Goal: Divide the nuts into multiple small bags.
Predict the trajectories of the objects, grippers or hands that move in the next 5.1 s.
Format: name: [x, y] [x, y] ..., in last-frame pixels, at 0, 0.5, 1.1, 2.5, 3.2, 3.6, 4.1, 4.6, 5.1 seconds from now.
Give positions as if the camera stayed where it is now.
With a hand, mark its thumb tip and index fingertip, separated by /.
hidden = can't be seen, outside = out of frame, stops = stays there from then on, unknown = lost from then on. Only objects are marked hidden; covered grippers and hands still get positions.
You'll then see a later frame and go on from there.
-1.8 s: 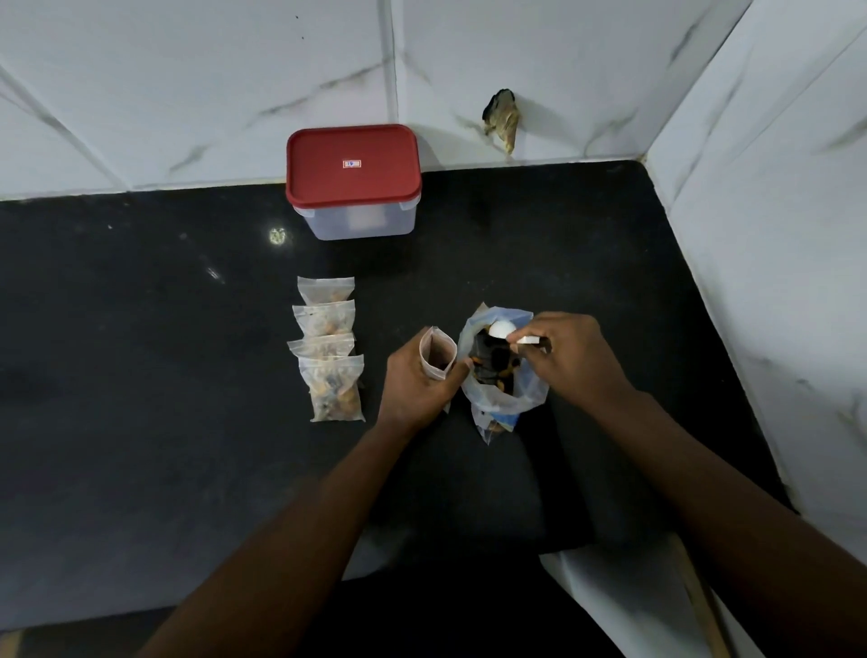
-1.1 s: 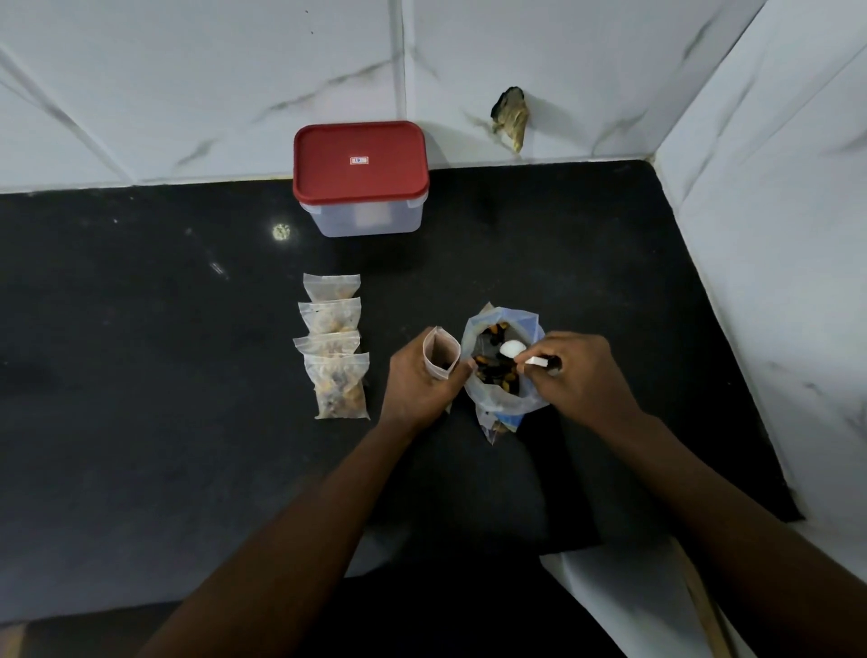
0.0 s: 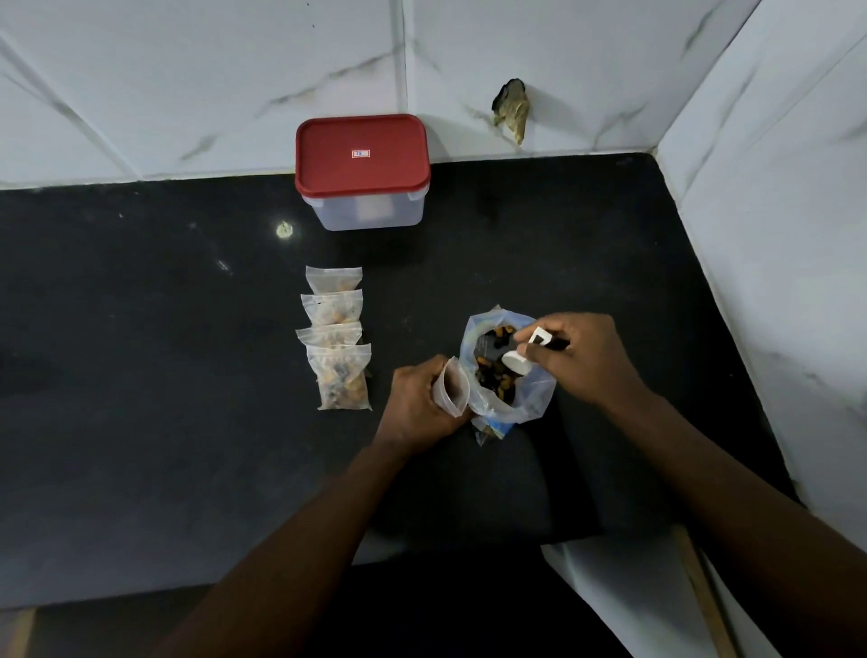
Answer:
white plastic measuring spoon: [526, 354] [517, 370] [511, 370] [515, 370] [519, 357] [520, 363] [517, 365] [542, 347] [485, 335]
small clear zip bag: [451, 388] [453, 391] [454, 391] [457, 384] [457, 385] [459, 386] [450, 383] [440, 371] [443, 369]
left hand: [481, 404]/[463, 385] [473, 403]/[461, 389] [471, 402]/[461, 390] [475, 390]/[466, 385] [473, 389]/[467, 390] [474, 392]/[468, 389] [478, 389]/[470, 386] [478, 388]/[463, 368] [482, 383]/[466, 352]
right hand: [524, 351]/[519, 336] [521, 359]/[517, 347] [513, 370]/[510, 352] [519, 360]/[518, 349] [527, 343]/[524, 331] [531, 350]/[529, 341] [529, 355]/[526, 347] [567, 333]/[562, 326] [505, 319]/[507, 301]

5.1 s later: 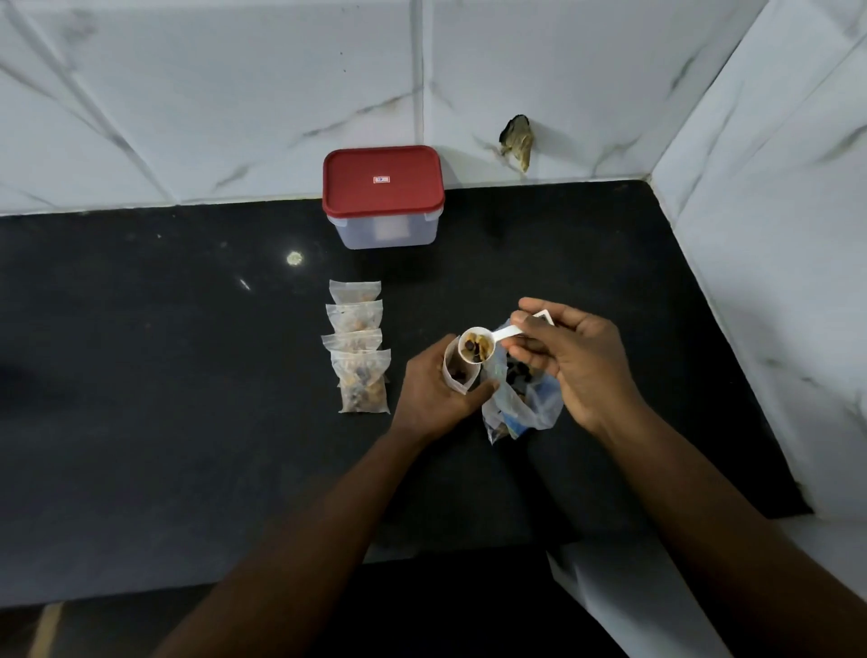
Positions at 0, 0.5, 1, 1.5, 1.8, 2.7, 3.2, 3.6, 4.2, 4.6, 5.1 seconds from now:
white plastic measuring spoon: [500, 335] [463, 376] [488, 352] [567, 351] [548, 345] [516, 360] [517, 360] [529, 354] [507, 365] stops
small clear zip bag: [459, 370] [454, 366] [451, 367] [460, 369] [474, 360] [443, 363] [437, 374] [449, 377] [459, 377] [462, 381] [461, 384]
large bluish plastic bag of nuts: [522, 392] [522, 392] [522, 392] [522, 392] [522, 392] [502, 365] [509, 367] stops
left hand: [496, 383]/[481, 355] [484, 386]/[469, 365] [484, 376]/[470, 356] [496, 376]/[478, 372] [503, 372]/[489, 363] [470, 366]/[458, 364] [461, 384]/[453, 373] [466, 389]/[460, 381] [472, 387]/[467, 386] [467, 384]/[467, 382] [461, 386]/[465, 378]
right hand: [519, 319]/[519, 305] [471, 389]/[468, 382] [511, 354]/[513, 340] [584, 353]/[586, 341] [547, 356]/[548, 344] [520, 369]/[515, 360] [514, 367]/[515, 356] [530, 351]/[532, 349] [512, 363]/[515, 353] [520, 358]/[525, 346] [523, 360]/[526, 347]

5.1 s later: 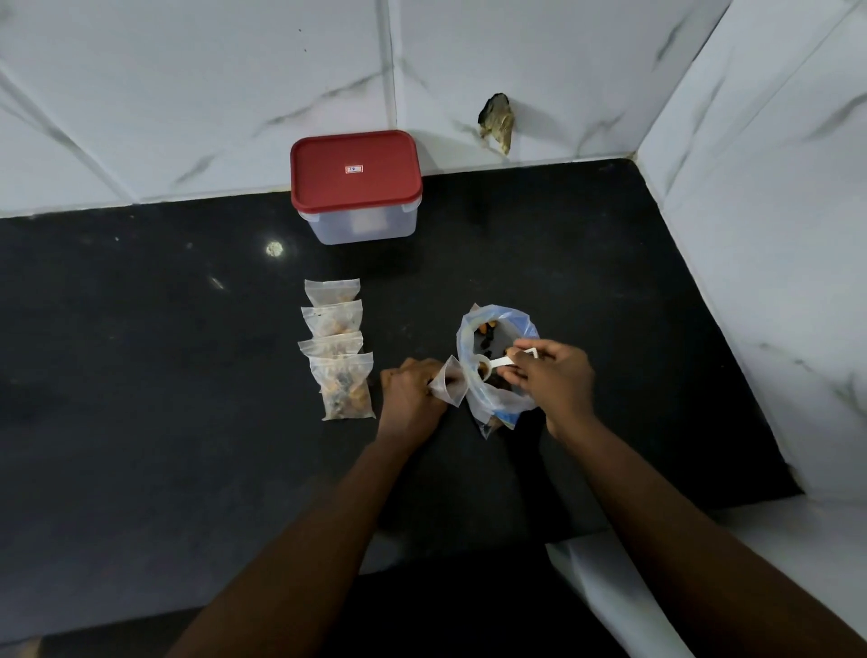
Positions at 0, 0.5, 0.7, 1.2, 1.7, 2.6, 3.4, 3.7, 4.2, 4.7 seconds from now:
white plastic measuring spoon: [499, 362] [517, 352] [520, 346] [476, 334] [440, 377] [529, 342] [501, 361] [507, 355] [526, 347] [462, 370]
small clear zip bag: [448, 383] [445, 379] [440, 378] [435, 371] [430, 365] [437, 377] [449, 375] [447, 377] [444, 379] [441, 364]
left hand: [449, 385]/[452, 376] [460, 386]/[456, 384] [462, 395]/[453, 374] [465, 384]/[452, 359] [455, 382]/[443, 361] [466, 390]/[457, 370] [463, 385]/[464, 372] [464, 390]/[464, 376] [472, 393]/[462, 373] [475, 374]/[457, 360]
right hand: [511, 356]/[514, 343] [537, 348]/[535, 343] [542, 343]/[541, 337] [502, 328]/[498, 320] [459, 402]/[450, 389] [538, 344]/[542, 332] [512, 354]/[514, 349] [524, 353]/[526, 347] [552, 345]/[551, 338] [475, 387]/[467, 367]

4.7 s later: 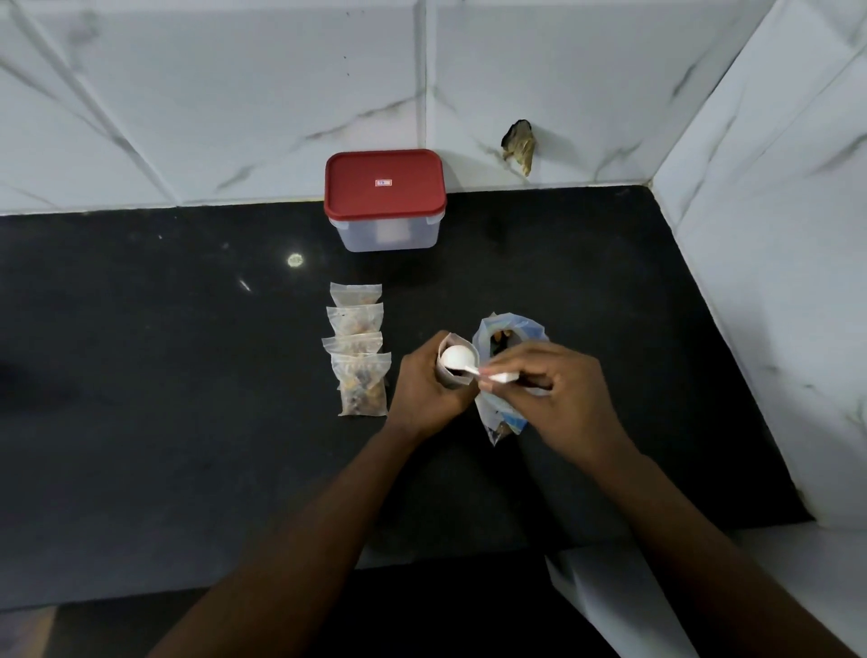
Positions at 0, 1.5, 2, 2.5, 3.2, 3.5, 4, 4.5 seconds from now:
white plastic measuring spoon: [477, 369] [554, 345] [527, 356] [520, 364] [515, 378] [507, 387] [507, 390] [514, 387]
small clear zip bag: [457, 365] [443, 373] [453, 387] [460, 389] [457, 396] [453, 397] [456, 398] [460, 403]
left hand: [488, 377]/[472, 362] [464, 390]/[461, 370] [469, 409]/[469, 385] [479, 408]/[474, 390] [471, 411]/[468, 393] [473, 418]/[469, 394] [469, 413]/[467, 398] [470, 411]/[467, 399]
right hand: [488, 386]/[482, 367] [567, 336]/[567, 333] [525, 366]/[522, 356] [520, 367]/[518, 360] [518, 370]/[517, 367] [506, 385]/[507, 378] [513, 374]/[514, 383] [523, 373]/[523, 382]

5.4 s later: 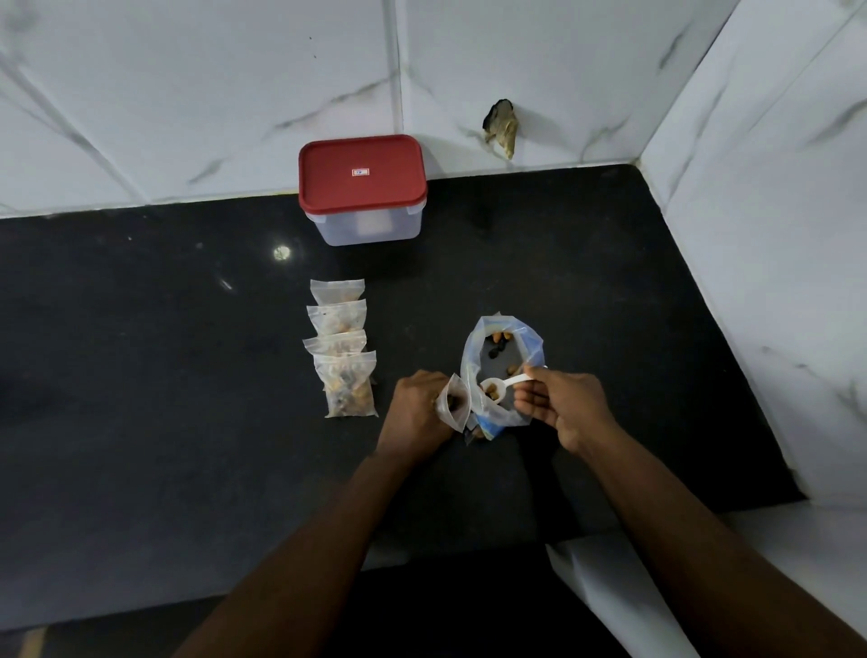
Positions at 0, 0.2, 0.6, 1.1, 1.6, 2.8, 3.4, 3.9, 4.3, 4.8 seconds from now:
white plastic measuring spoon: [511, 381] [509, 375] [516, 355] [439, 398] [430, 408] [511, 369] [487, 383] stops
small clear zip bag: [452, 404] [452, 405] [439, 390] [430, 378] [422, 382] [398, 383] [371, 386] [334, 426] [339, 422] [343, 411]
left hand: [465, 408]/[460, 399] [463, 411]/[461, 399] [468, 406]/[459, 392] [457, 395]/[449, 381] [450, 396]/[441, 386] [420, 418]/[407, 377] [383, 404]/[372, 366] [316, 402]/[331, 414] [325, 399]/[335, 412] [324, 393]/[329, 397]
right hand: [522, 369]/[520, 377] [523, 363]/[520, 371] [537, 343]/[529, 347] [464, 410]/[451, 391] [464, 410]/[449, 392] [534, 359]/[557, 334] [385, 397]/[393, 373] [364, 401]/[366, 402] [363, 398]/[365, 395] [367, 383]/[367, 383]

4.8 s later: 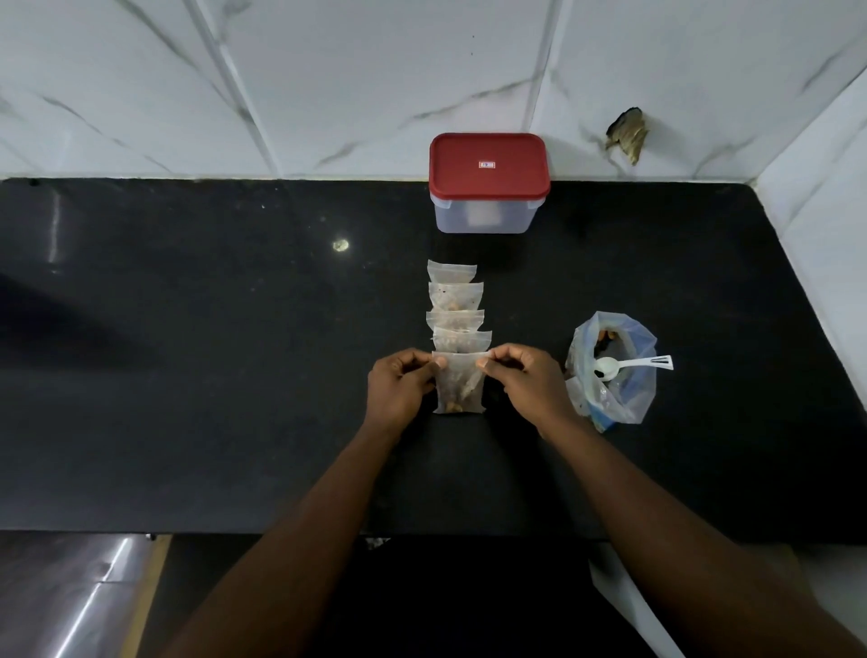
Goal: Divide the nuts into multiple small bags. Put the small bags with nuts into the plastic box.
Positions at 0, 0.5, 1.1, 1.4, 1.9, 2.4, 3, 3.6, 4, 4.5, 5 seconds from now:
white plastic measuring spoon: [630, 364] [630, 364] [630, 364] [644, 366] [661, 361] [655, 369] [695, 351] [715, 348] [719, 344] [724, 330] [690, 286]
left hand: [439, 364]/[445, 368] [441, 363]/[438, 355] [520, 353]/[523, 346] [594, 361]/[574, 353] [592, 365]/[575, 353] [584, 363]/[575, 354] [609, 346]/[609, 333] [626, 342]/[609, 339] [626, 345]/[608, 343] [618, 336]/[609, 332] [599, 268]/[603, 273]
right hand: [481, 360]/[481, 360] [486, 355]/[492, 344] [609, 340]/[612, 324] [640, 365]/[671, 347] [642, 371]/[644, 350] [648, 386]/[644, 373] [681, 354]/[687, 343] [682, 352]/[690, 341] [691, 346]/[701, 333] [687, 335]/[702, 321] [650, 320]/[659, 301]

